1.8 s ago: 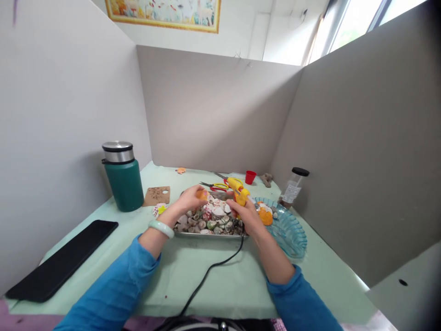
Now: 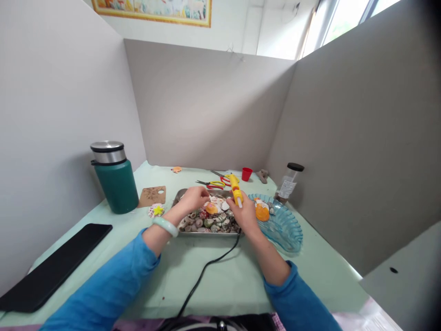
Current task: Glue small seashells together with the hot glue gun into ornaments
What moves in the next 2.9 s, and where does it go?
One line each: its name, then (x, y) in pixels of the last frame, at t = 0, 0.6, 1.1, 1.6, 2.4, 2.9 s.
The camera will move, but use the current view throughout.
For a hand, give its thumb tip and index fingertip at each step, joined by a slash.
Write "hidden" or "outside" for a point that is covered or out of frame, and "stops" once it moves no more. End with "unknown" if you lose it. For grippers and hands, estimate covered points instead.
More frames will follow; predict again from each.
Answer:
yellow hot glue gun: (236, 189) (233, 192) (235, 191) (233, 194) stops
orange scallop shell: (211, 210) (204, 199) (203, 194) stops
left hand: (210, 197)/(209, 198) (205, 196)/(203, 198) (209, 191)/(205, 192) stops
right hand: (228, 199)/(229, 195) (227, 202)/(228, 198) (226, 200)/(225, 194) (224, 204)/(225, 207) stops

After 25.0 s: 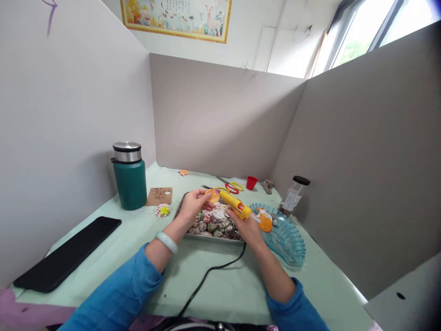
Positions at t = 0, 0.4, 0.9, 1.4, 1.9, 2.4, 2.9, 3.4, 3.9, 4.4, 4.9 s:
yellow hot glue gun: (235, 204) (234, 204) (235, 204) (214, 218) (215, 224) stops
orange scallop shell: (213, 195) (211, 193) (209, 192) (201, 188) (209, 193) (211, 197) (212, 198) (214, 199) (214, 199) (212, 195) (216, 198)
left hand: (215, 192)/(211, 194) (211, 191)/(209, 193) (209, 191)/(207, 192) (203, 186)/(199, 187) (210, 190)/(206, 192) (214, 194)/(211, 194) (216, 197)/(214, 196) (217, 199)/(216, 197) (217, 198)/(216, 197) (214, 195)/(212, 193) (220, 202)/(220, 190)
right hand: (228, 210)/(228, 209) (227, 210)/(227, 209) (227, 210)/(228, 209) (215, 223)/(215, 214) (222, 219)/(223, 216) (227, 191)/(223, 192) (222, 195)/(224, 196) (224, 198)/(226, 196) (224, 199)/(226, 196) (218, 200)/(221, 200) (223, 201)/(222, 206)

